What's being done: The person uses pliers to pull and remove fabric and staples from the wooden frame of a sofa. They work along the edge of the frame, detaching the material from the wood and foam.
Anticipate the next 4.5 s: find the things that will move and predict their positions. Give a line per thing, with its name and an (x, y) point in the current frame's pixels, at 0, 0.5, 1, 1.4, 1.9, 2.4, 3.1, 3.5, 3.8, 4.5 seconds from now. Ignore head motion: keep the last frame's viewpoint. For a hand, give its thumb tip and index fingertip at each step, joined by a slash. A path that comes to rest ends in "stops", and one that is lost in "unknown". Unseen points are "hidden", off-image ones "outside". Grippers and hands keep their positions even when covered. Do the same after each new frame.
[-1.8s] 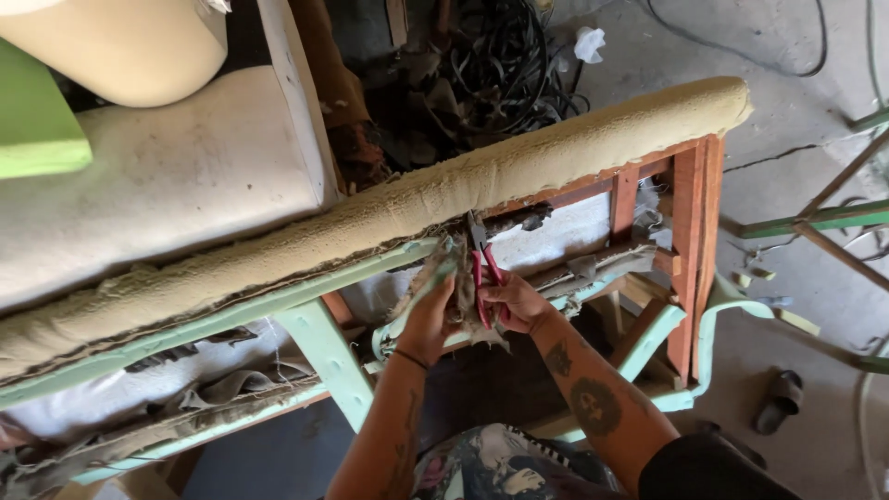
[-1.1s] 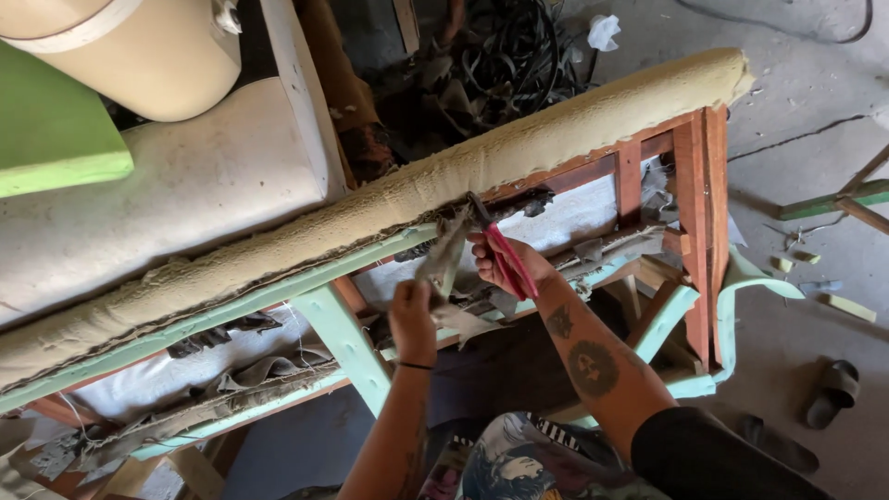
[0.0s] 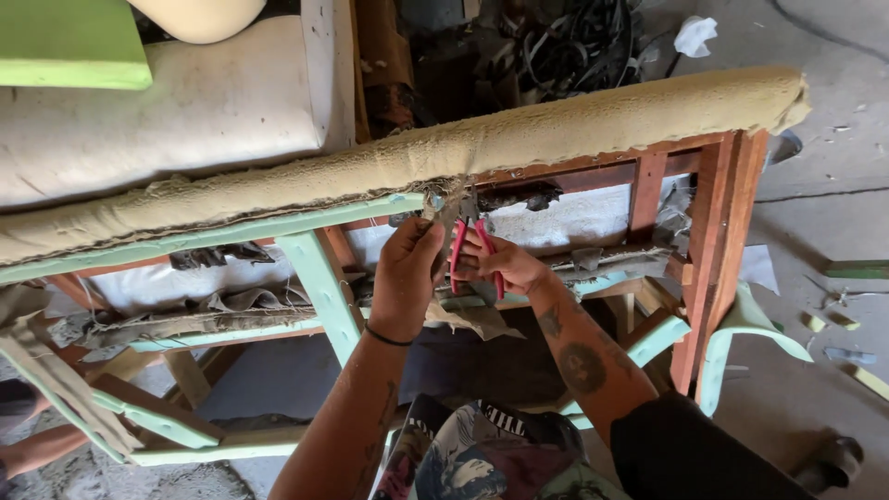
red-handled pliers: (472, 239) (466, 233) (468, 229) (471, 230) (469, 226) (460, 226) (464, 226) (449, 226) (460, 224) (448, 224)
torn gray-brown fabric strip: (442, 236) (435, 231) (424, 252) (430, 249) (426, 250) stops
left hand: (435, 230)/(445, 244) (418, 230)/(432, 237) (397, 291)/(407, 296) (405, 285)/(416, 290) (397, 291)/(402, 302) (417, 322)/(405, 296) (492, 283)/(474, 272) (468, 255)/(465, 263) (473, 261)/(476, 255) (465, 267)/(435, 241)
right hand: (475, 274)/(449, 226) (471, 268)/(442, 218) (472, 245)/(449, 224) (478, 244)/(453, 226) (459, 223)/(457, 243) (445, 227)/(447, 242) (439, 228)/(454, 239) (426, 244)/(440, 238) (433, 239)/(459, 238) (425, 240)/(449, 242)

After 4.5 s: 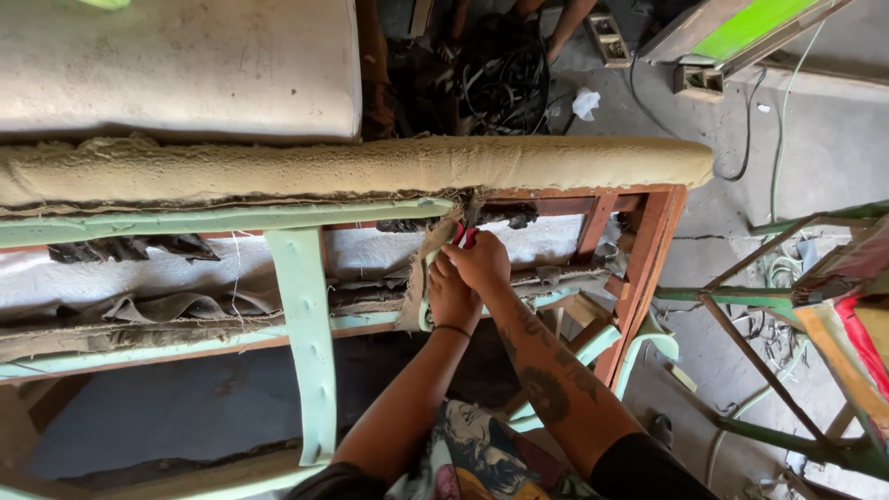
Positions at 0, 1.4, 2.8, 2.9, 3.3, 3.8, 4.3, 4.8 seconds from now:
red-handled pliers: (463, 236) (462, 236) (461, 237) (461, 246) (463, 283) (453, 260) (461, 251) (450, 265)
torn gray-brown fabric strip: (421, 271) (468, 208) (467, 216) (469, 226) (467, 233) (463, 224) (476, 208) (468, 208)
mint green foam strip: (426, 292) hidden hidden (492, 226) (494, 234) (489, 218) (509, 222) (499, 233)
left hand: (474, 280)/(444, 252) (470, 287)/(478, 279) (473, 280)/(465, 275) (477, 283)/(482, 291) (476, 305)/(474, 284) (484, 275)/(472, 283) (481, 299)/(490, 288) (471, 325)/(465, 275)
right hand: (442, 250)/(463, 254) (439, 247)/(460, 261) (436, 243)/(441, 254) (445, 248)/(461, 268) (434, 242)/(470, 255) (428, 244)/(456, 242) (443, 231)/(453, 254) (444, 225)/(448, 244)

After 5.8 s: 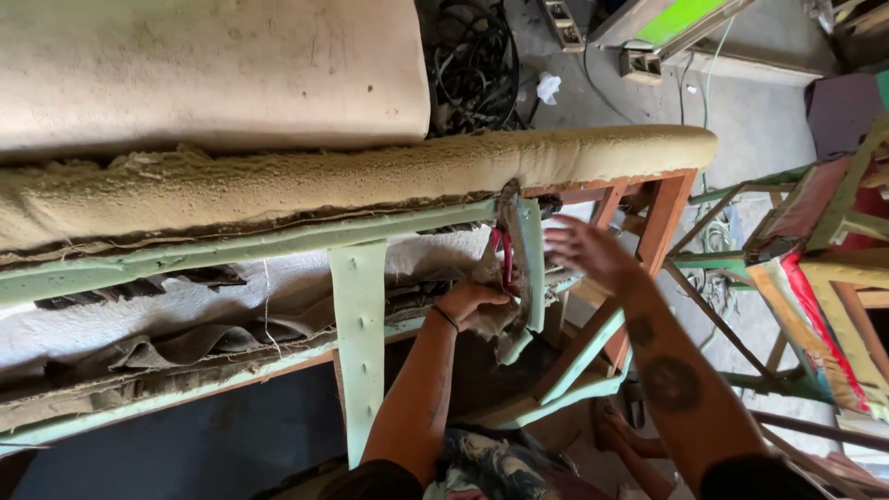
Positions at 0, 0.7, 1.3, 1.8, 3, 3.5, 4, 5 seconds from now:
red-handled pliers: (501, 253) hidden hidden hidden hidden hidden (505, 337) (530, 339)
torn gray-brown fabric strip: (490, 271) (484, 310) (467, 316) (484, 229) (472, 237) (465, 263) (491, 299) (538, 338)
mint green foam strip: (531, 271) (512, 239) (472, 255) (487, 270) (470, 255) (478, 281) (574, 335) (675, 355)
left hand: (512, 301)/(515, 284) (495, 299)/(478, 282) (472, 304)/(463, 294) (491, 306)/(467, 286) (469, 241)/(458, 236) (459, 310)/(457, 277) (476, 372)/(467, 362) (538, 425)/(517, 406)
right hand: (576, 225)/(554, 220) (477, 253)/(465, 266) (463, 222)/(464, 238) (458, 232)/(461, 248) (461, 246)/(486, 246) (456, 275)/(467, 256) (503, 315)/(490, 306) (540, 336)/(534, 323)

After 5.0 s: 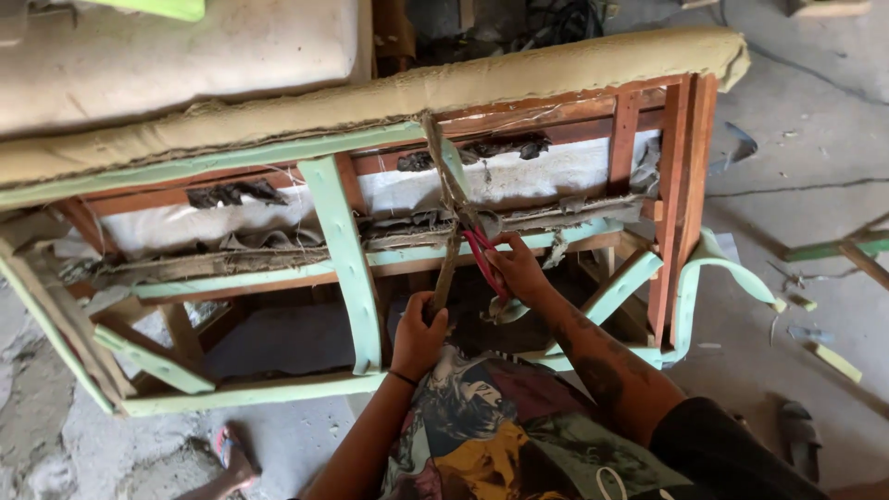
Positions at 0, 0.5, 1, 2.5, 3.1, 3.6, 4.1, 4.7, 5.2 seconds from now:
red-handled pliers: (482, 256) (496, 256) (533, 339) (516, 276) (437, 180) (440, 181) (432, 183) (433, 179) (448, 177)
torn gray-brown fabric strip: (453, 236) (427, 241) (396, 223) (406, 155) (399, 210) (396, 206) (398, 209) (407, 244) (422, 161)
mint green foam strip: (453, 167) (453, 167) (453, 167) (453, 167) (432, 114) (411, 122) (411, 136) (395, 165) (403, 200)
left hand: (443, 309)/(434, 295) (429, 336)/(420, 323) (351, 318)/(354, 317) (418, 166)/(403, 168) (403, 148)/(388, 150) (402, 154)/(392, 153) (406, 154)/(399, 154) (398, 179)/(392, 151) (438, 241)/(432, 221)
right hand: (489, 252)/(491, 244) (495, 268)/(486, 275) (527, 345)/(523, 345) (516, 275)/(499, 276) (442, 162)/(435, 189) (445, 164)/(453, 190) (422, 180)/(427, 197) (414, 189)/(419, 193) (432, 181)/(439, 197)

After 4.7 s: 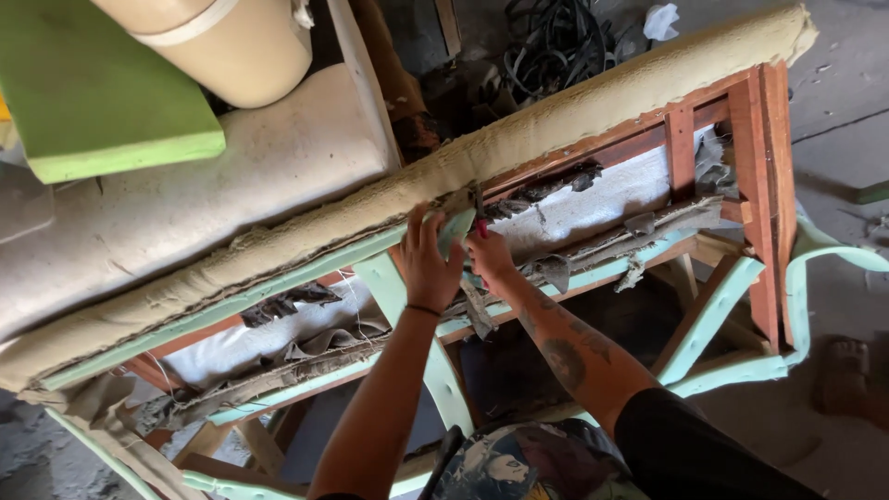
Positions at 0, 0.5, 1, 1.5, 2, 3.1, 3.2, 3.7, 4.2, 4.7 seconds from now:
red-handled pliers: (481, 225) (491, 215) (487, 227) (498, 220) (497, 212) (498, 215) (497, 222) (479, 221) stops
torn gray-brown fabric strip: (472, 299) (462, 207) (450, 207) (457, 209) (450, 224) (460, 230) (460, 225) (447, 229) stops
mint green foam strip: (453, 232) (454, 253) (454, 253) (454, 253) (454, 253) (458, 271) (454, 268) (440, 262) (445, 266) (450, 272)
left hand: (455, 242)/(443, 217) (502, 285)/(487, 265) (519, 257)/(487, 244) (525, 249)/(472, 234) (521, 260)/(483, 237) (512, 255)/(523, 264) (506, 266)/(501, 249) (501, 264)/(502, 263) (496, 255)/(501, 251) (520, 257)/(498, 247)
right hand: (464, 240)/(470, 243) (475, 223)/(484, 236) (475, 243)/(471, 234) (486, 212)/(479, 219) (472, 208)/(482, 222) (488, 231)/(492, 232) (492, 232)/(499, 236) (449, 245)/(464, 245) (465, 233)/(483, 233) (461, 234)/(482, 235)

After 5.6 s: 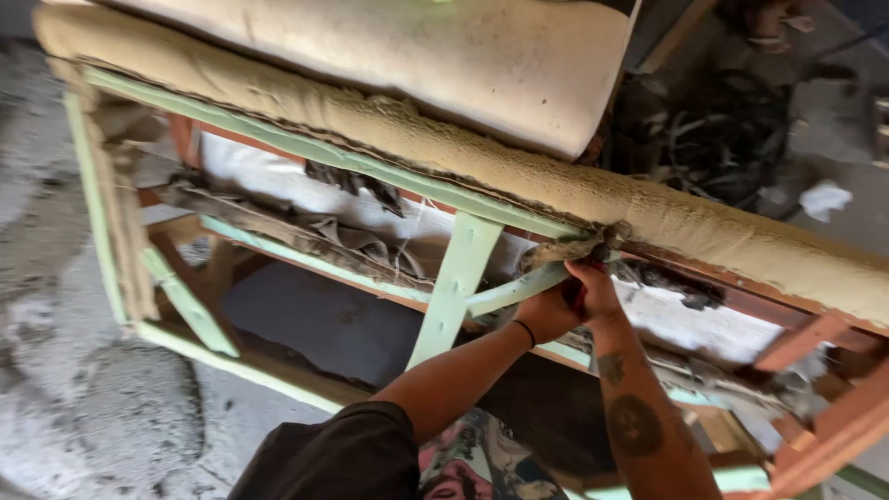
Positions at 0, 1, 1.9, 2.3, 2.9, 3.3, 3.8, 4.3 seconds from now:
red-handled pliers: (578, 282) (572, 287) (563, 355) (575, 407) (623, 401) (606, 338) (592, 291) (578, 290)
torn gray-brown fabric strip: (558, 251) (564, 244) (550, 302) (609, 252) (535, 325) (541, 314) (552, 285) (560, 270)
mint green foam strip: (517, 289) (531, 257) (531, 257) (522, 264) (547, 282) (500, 297) (507, 230) (508, 236)
left hand: (571, 301)/(577, 288) (535, 307)/(535, 290) (428, 365)/(425, 358) (641, 275)/(592, 237) (615, 244)/(574, 246) (597, 233)/(580, 214) (594, 224)/(575, 229) (610, 233)/(586, 226)
right hand: (558, 261)/(557, 253) (558, 273)/(567, 269) (560, 395)/(551, 336) (572, 454)/(560, 392) (604, 431)/(613, 377) (585, 367)/(592, 315) (589, 334)/(578, 267) (584, 333)/(557, 270)

